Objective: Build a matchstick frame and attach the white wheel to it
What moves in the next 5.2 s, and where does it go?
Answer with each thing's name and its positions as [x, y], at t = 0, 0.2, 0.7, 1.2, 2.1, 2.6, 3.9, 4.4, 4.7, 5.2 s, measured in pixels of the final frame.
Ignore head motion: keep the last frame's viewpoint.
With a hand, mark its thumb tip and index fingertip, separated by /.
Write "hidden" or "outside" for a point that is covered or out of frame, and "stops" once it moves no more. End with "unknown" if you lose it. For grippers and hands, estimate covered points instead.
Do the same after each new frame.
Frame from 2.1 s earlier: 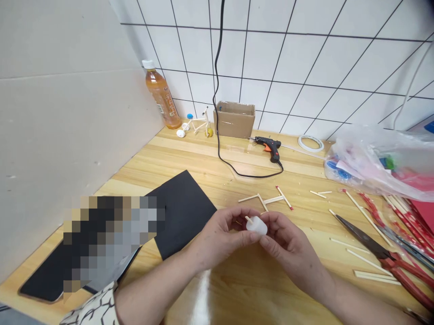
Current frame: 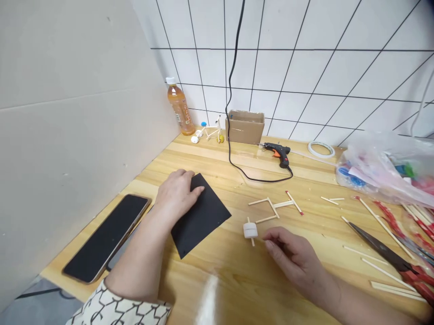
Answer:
black paper sheet: [200, 215] [198, 215] [198, 216] [200, 176] [299, 249] outside [349, 312] stops
small metal thread snips: [416, 249] [416, 249] [416, 249] [416, 249] [416, 249] [416, 249] [416, 249] outside [432, 257] outside
left hand: [203, 186]/[197, 179] [195, 189]/[188, 183] [190, 185]/[189, 188] [176, 164]/[174, 165] [256, 215]/[257, 205] [311, 302]/[316, 264] [325, 268]/[321, 268] [324, 268]/[320, 265] [323, 267]/[320, 263] [324, 268]/[320, 266]
right hand: [268, 242]/[263, 246] [266, 245]/[260, 247] [264, 246]/[259, 249] [266, 246]/[261, 250] [305, 232]/[293, 229] [370, 271]/[357, 259] outside outside outside outside

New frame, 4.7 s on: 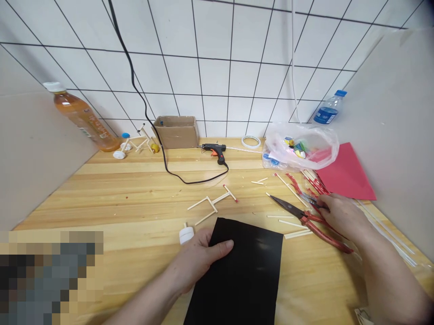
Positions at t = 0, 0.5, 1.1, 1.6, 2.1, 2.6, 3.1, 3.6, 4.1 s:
black paper sheet: [237, 274] [238, 274] [224, 268] [217, 266] [216, 262] [216, 267] stops
small metal thread snips: [315, 201] [326, 197] [292, 215] [277, 224] [276, 228] [272, 233] [269, 235] stops
left hand: [236, 243]/[241, 239] [236, 243]/[240, 242] [220, 242]/[227, 243] [214, 237]/[222, 237] [211, 232]/[219, 235] [215, 235]/[223, 236] [216, 237]/[222, 242] stops
right hand: [320, 207]/[320, 212] [323, 204]/[334, 212] [297, 222]/[282, 217] [285, 232]/[274, 231] [282, 235]/[273, 238] [278, 241]/[270, 240] [274, 241]/[265, 238] [274, 242]/[264, 239] [274, 243]/[265, 244]

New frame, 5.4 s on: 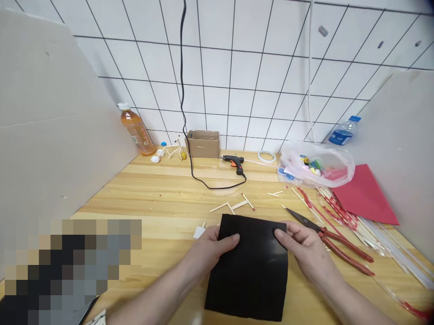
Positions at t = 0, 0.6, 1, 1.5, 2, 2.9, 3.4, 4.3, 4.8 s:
black paper sheet: [250, 267] [251, 271] [252, 271] [259, 270] [264, 277] [261, 303] [260, 300] [260, 302] [258, 307]
left hand: [244, 236]/[248, 236] [234, 225]/[235, 221] [235, 229]/[235, 223] [231, 233]/[234, 231] [242, 238]/[240, 235] [254, 265]/[257, 266] [248, 256]/[252, 268] [249, 258]/[253, 266] [249, 261]/[251, 272]
right hand: [276, 231]/[272, 236] [272, 234]/[265, 228] [274, 238]/[268, 227] [286, 243]/[282, 240] [277, 245]/[278, 248] [264, 261]/[259, 253] [264, 268]/[260, 249] [260, 253]/[260, 261] [257, 259]/[256, 266]

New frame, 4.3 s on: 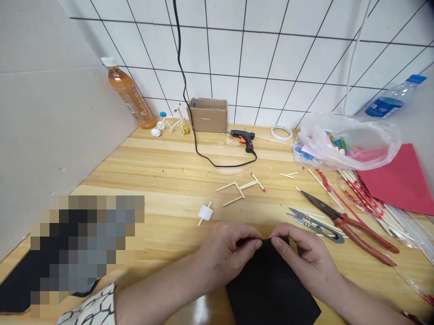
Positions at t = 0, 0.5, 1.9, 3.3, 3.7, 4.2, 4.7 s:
black paper sheet: [270, 288] [268, 292] [269, 293] [280, 276] [282, 272] [283, 268] [280, 267]
left hand: [258, 242]/[262, 250] [259, 246]/[260, 256] [261, 244]/[258, 258] [254, 227]/[249, 240] [251, 220]/[246, 234] [257, 237]/[255, 227] [256, 229]/[255, 224]
right hand: [272, 239]/[271, 246] [268, 244]/[266, 250] [266, 242]/[266, 249] [293, 220]/[294, 233] [301, 217]/[301, 226] [305, 216]/[303, 221] [304, 217]/[302, 226]

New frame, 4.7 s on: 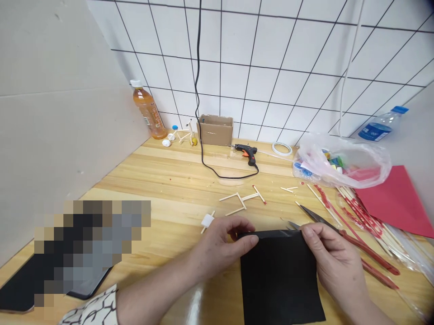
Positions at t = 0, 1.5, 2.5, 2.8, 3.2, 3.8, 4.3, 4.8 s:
black paper sheet: [279, 278] [272, 301] [269, 306] [270, 294] [266, 286] [258, 294] [257, 291] [256, 303]
left hand: [257, 238]/[256, 234] [263, 253]/[265, 263] [265, 256]/[267, 266] [259, 255]/[261, 241] [255, 237]/[257, 230] [259, 247]/[262, 240] [248, 239]/[255, 238] [266, 259]/[263, 256]
right hand: [302, 230]/[301, 239] [271, 258]/[274, 248] [274, 261]/[266, 256] [285, 249]/[283, 257] [284, 242]/[286, 256] [276, 254]/[281, 270] [277, 253]/[284, 272] [272, 265]/[278, 281]

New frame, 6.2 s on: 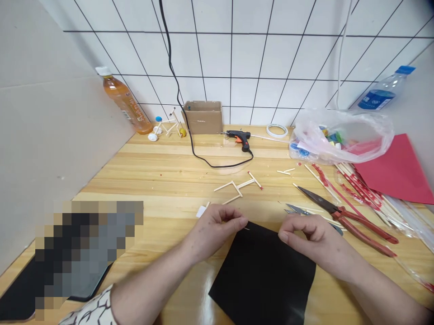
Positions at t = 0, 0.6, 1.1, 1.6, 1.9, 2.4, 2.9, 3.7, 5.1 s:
black paper sheet: [264, 274] [257, 277] [259, 298] [249, 281] [251, 272] [256, 267] [253, 259] [251, 268] [248, 270]
left hand: [252, 219]/[250, 229] [254, 222]/[247, 227] [263, 236]/[259, 242] [249, 220]/[242, 224] [241, 213]/[236, 217] [240, 209]/[241, 216] [236, 205]/[239, 198] [232, 216]/[238, 202] [243, 225]/[235, 222]
right hand: [277, 232]/[284, 247] [281, 219]/[277, 240] [261, 236]/[262, 244] [275, 230]/[278, 242] [289, 226]/[295, 240] [294, 219]/[302, 235] [292, 214]/[302, 230] [298, 226]/[298, 237] [296, 232]/[299, 245]

